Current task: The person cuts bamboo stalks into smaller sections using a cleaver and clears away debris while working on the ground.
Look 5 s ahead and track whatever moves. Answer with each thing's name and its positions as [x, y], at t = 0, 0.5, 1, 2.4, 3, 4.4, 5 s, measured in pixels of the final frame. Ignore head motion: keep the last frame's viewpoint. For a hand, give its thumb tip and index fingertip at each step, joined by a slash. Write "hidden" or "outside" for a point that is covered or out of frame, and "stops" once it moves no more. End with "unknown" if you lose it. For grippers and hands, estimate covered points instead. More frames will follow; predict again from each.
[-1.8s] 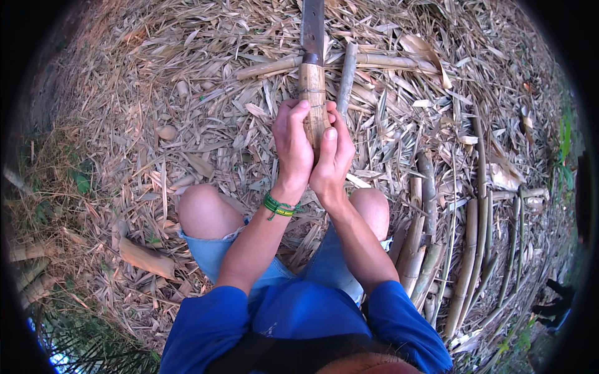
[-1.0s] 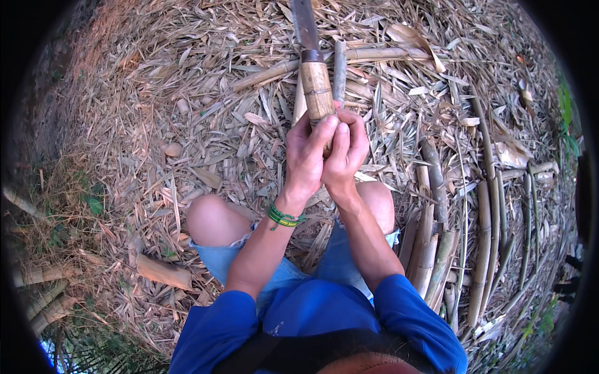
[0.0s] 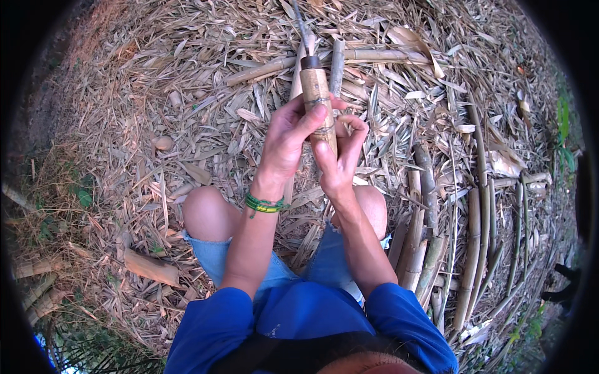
cleaver with wooden handle: [311, 65] [357, 87] [355, 104] [370, 124] [392, 129] [322, 111] [280, 67]
thick tan bamboo piece: [297, 86] [291, 119] [295, 117] [302, 124] [300, 95] [293, 54] [266, 50]
left hand: [320, 107]/[333, 96] [280, 109]/[287, 110] [299, 181]/[280, 175] [298, 87]/[284, 92] [314, 69]/[298, 65] [302, 85]/[270, 59] [283, 86]/[255, 59]
right hand: [316, 141]/[326, 115] [338, 112]/[341, 108] [340, 125]/[343, 122] [358, 141]/[360, 146] [381, 141]/[378, 151] [258, 236]/[296, 204] [261, 127]/[292, 119]

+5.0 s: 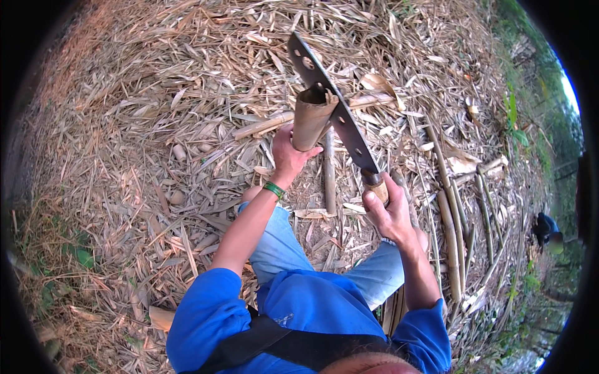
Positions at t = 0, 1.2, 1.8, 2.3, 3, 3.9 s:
cleaver with wooden handle: [360, 157] [349, 158] [348, 168] [331, 163] [259, 158] [275, 103]
thick tan bamboo piece: [309, 123] [315, 116] [306, 127] [286, 116] [267, 108] [312, 87]
thin grey bamboo stick: [328, 168] [328, 168] [328, 168] [328, 168] [328, 168] [380, 99]
left hand: [320, 151]/[296, 129] [315, 143]/[294, 121] [330, 62]/[323, 46] [303, 89]/[300, 74] [269, 171]/[263, 168] [267, 115]/[260, 101]
right hand: [362, 195]/[365, 186] [350, 187]/[357, 188] [351, 190]/[360, 189] [335, 177]/[345, 182] [300, 188]/[304, 182] [368, 163]/[377, 153]

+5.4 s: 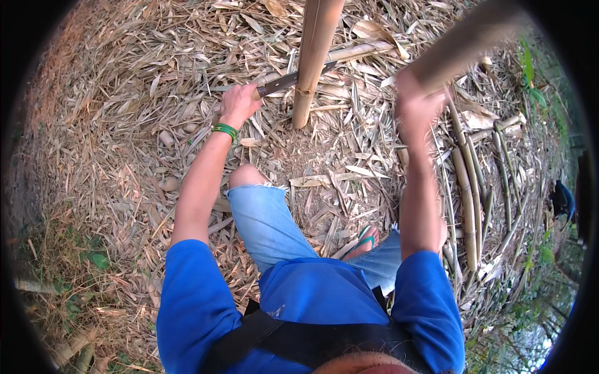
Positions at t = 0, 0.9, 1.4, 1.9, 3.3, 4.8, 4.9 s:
cleaver with wooden handle: [270, 88] [264, 106] [273, 115] [273, 120] [307, 152] [338, 194] [338, 194]
thick tan bamboo piece: [312, 61] [300, 55] [323, 49] [315, 60] [345, 50] [346, 83] [343, 86]
thin grey bamboo stick: [459, 49] [382, 42] [350, 118] [333, 141] [359, 137] stops
left hand: [259, 101]/[256, 87] [255, 116]/[251, 109] [266, 125]/[262, 119] [261, 129]/[260, 123] [301, 176]/[304, 169] [274, 152]/[271, 148] [275, 151]/[271, 147]
right hand: [399, 77]/[398, 77] [376, 109]/[377, 101] [348, 173]/[361, 163] [334, 190]/[342, 192] [299, 160]/[302, 160] [317, 116]/[324, 119] [316, 120]/[322, 122]

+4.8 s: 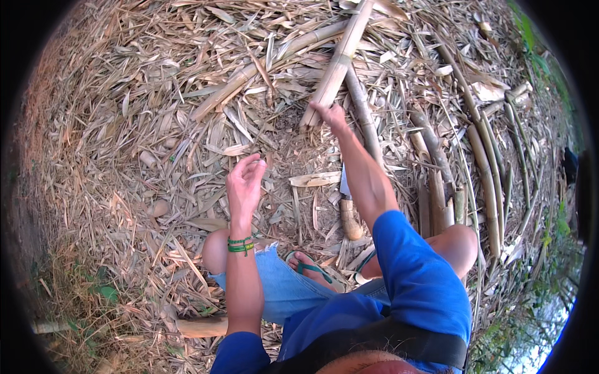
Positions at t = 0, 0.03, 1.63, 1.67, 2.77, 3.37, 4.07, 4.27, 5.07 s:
thick tan bamboo piece: [341, 62] [338, 66] [462, 46] [491, 63] [483, 259] [474, 260] stops
split bamboo half with yellow interior: hidden hidden [214, 99] [201, 100] [215, 76] [385, 106] [467, 253] [450, 263] [438, 253]
left hand: [262, 162]/[258, 156] [263, 161]/[259, 155] [144, 95]/[185, 65] [127, 100]/[170, 64] [52, 89]/[99, 51] [399, 2]/[372, 7] [385, 151]/[376, 142] [364, 155]/[353, 141] [359, 176]/[352, 156]
right hand: [311, 106]/[320, 109] [310, 112]/[319, 113] [380, 109]/[397, 95] [406, 103]/[413, 92] [469, 243]/[482, 242] [449, 215]/[467, 188] [454, 290]/[470, 289] [444, 299]/[459, 295] [440, 286]/[444, 289]

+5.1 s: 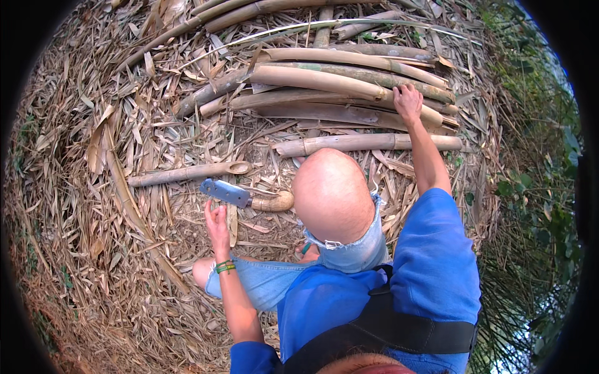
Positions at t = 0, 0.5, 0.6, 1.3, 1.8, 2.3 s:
split bamboo half with yellow interior: [351, 86] [351, 119] [351, 119] [351, 119] hidden hidden
pale whitish bamboo section: [370, 142] [365, 141] [362, 138] [358, 102] [359, 109] [331, 123]
left hand: [220, 208]/[209, 201] [241, 207]/[227, 196] [240, 209]/[227, 198] [247, 205]/[232, 193] [240, 202]/[227, 193] [206, 174]/[197, 172]
right hand: [396, 91]/[401, 86] [362, 153]/[356, 132] [364, 148]/[357, 127] [347, 114]/[337, 94] [348, 120]/[345, 88] [297, 22]/[297, 10]

